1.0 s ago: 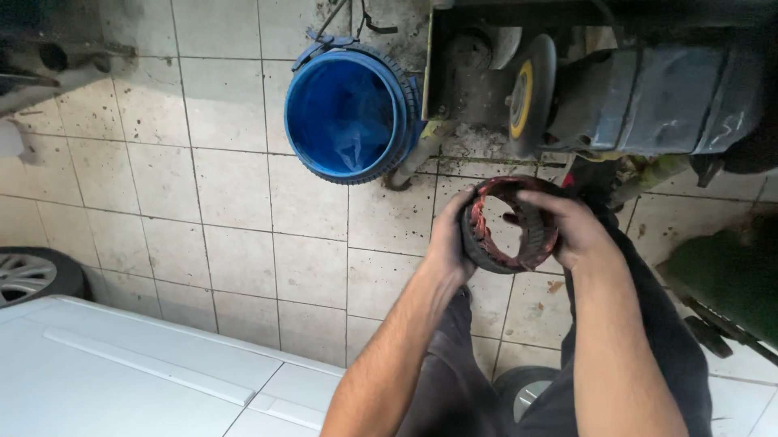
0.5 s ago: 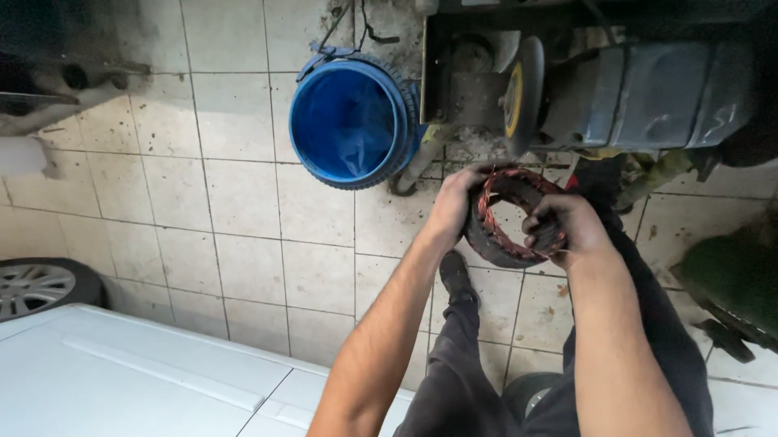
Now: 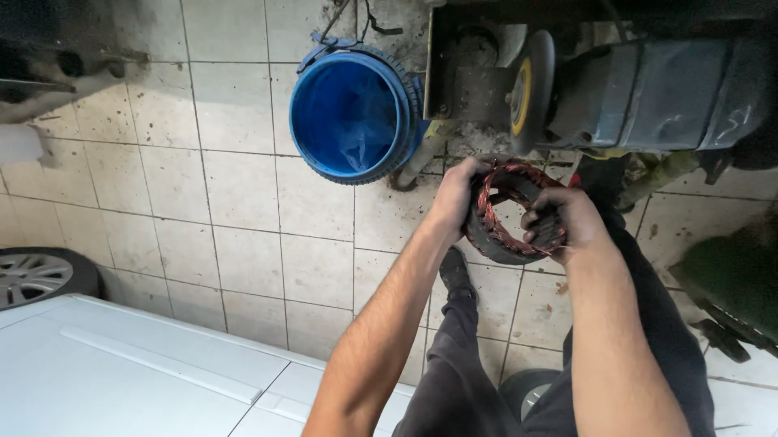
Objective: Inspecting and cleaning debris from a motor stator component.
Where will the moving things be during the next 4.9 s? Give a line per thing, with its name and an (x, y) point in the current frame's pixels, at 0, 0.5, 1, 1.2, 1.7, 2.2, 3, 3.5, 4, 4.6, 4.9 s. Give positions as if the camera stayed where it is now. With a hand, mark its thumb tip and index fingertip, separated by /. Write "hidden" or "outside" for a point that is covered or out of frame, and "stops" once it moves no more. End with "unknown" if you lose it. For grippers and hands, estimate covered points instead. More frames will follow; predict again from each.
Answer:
copper-wound motor stator ring: (514, 214) (513, 212) (512, 211) (512, 213) (526, 235) (538, 224) (533, 210) (535, 211) (544, 215) (515, 220) (486, 218)
left hand: (481, 164)/(503, 165) (480, 163)/(506, 162) (477, 162)/(503, 163) (477, 165)/(503, 162) (501, 186)/(507, 178) (510, 188)/(509, 178) (516, 167)/(515, 162) (518, 168)/(515, 165) (525, 174)/(524, 169) (485, 221)/(477, 190) (470, 215)/(458, 180)
right hand: (540, 198)/(541, 200) (540, 197)/(544, 199) (537, 197)/(536, 196) (537, 198)/(537, 197) (548, 212)/(547, 213) (560, 203)/(579, 197) (553, 185)/(567, 162) (560, 184)/(566, 161) (569, 188)/(588, 174) (542, 213)/(541, 202) (514, 178)/(521, 163)

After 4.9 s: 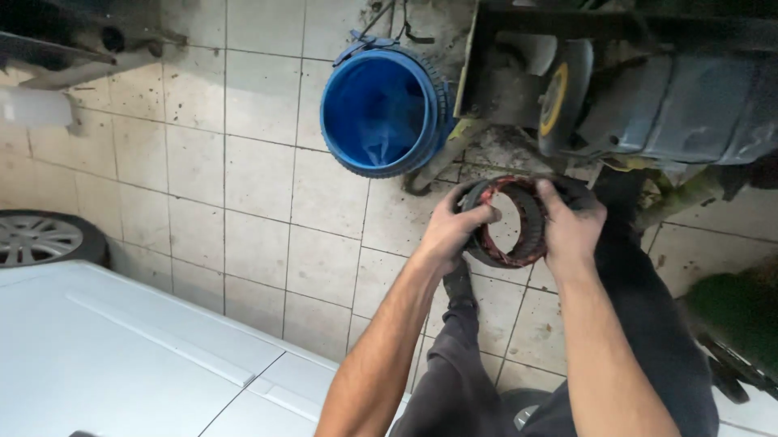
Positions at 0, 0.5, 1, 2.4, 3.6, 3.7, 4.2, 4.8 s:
copper-wound motor stator ring: (507, 221) (512, 203) (508, 206) (509, 214) (506, 203) (504, 206) (546, 249) (565, 233)
left hand: (494, 215)/(483, 183) (505, 193)/(491, 168) (498, 195)/(486, 174) (502, 219)/(484, 179) (519, 224)/(474, 182) (516, 229)/(470, 188) (491, 192)/(497, 184) (535, 188)/(536, 179)
right hand: (537, 185)/(546, 173) (536, 176)/(543, 162) (531, 177)/(540, 165) (530, 184)/(534, 172) (530, 194)/(530, 176) (536, 195)/(531, 181) (580, 235)/(576, 237) (595, 223)/(586, 218)

